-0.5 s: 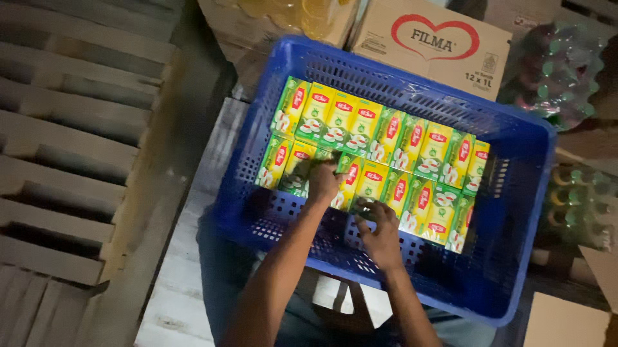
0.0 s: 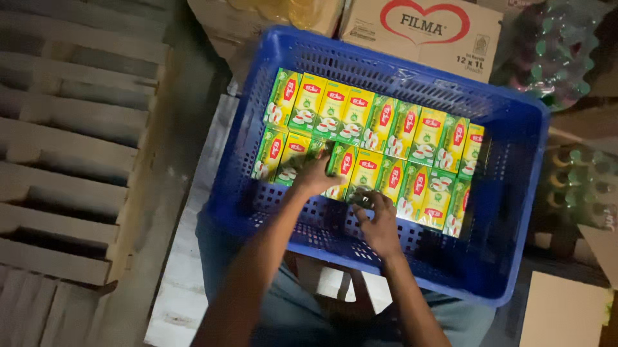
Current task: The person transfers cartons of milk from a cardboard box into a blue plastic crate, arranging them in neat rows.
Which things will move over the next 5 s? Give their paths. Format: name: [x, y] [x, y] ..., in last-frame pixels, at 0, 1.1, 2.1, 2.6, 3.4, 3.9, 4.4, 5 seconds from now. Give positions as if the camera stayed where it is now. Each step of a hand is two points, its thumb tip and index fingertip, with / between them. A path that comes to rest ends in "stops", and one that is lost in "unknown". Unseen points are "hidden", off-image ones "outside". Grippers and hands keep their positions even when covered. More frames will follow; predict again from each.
yellow and green carton: hidden hidden hidden hidden outside outside [611, 318] [611, 339]
left hand: [343, 179]/[332, 161] [335, 209]/[330, 155] [331, 175]/[330, 154] [488, 324]/[504, 314] [542, 325]/[563, 304] [535, 315]/[552, 297] [533, 307]/[542, 286] [549, 308]/[560, 294]
right hand: [351, 206]/[361, 194] [354, 204]/[362, 194] [410, 226]/[410, 210] [493, 321]/[488, 318] outside outside/[588, 341] outside [606, 325]/outside

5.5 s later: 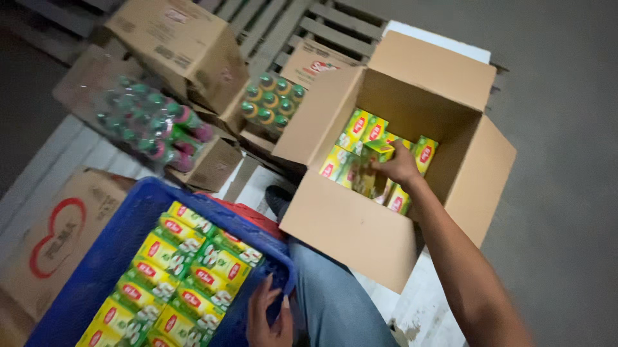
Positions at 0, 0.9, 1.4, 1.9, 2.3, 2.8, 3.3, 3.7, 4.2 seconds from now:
yellow and green carton: [373, 168] [190, 333] outside outside outside outside outside outside outside
left hand: [283, 297]/[268, 280] outside outside outside outside outside outside outside outside
right hand: [370, 163]/[386, 146] [206, 273]/[208, 248] outside outside outside outside outside outside outside

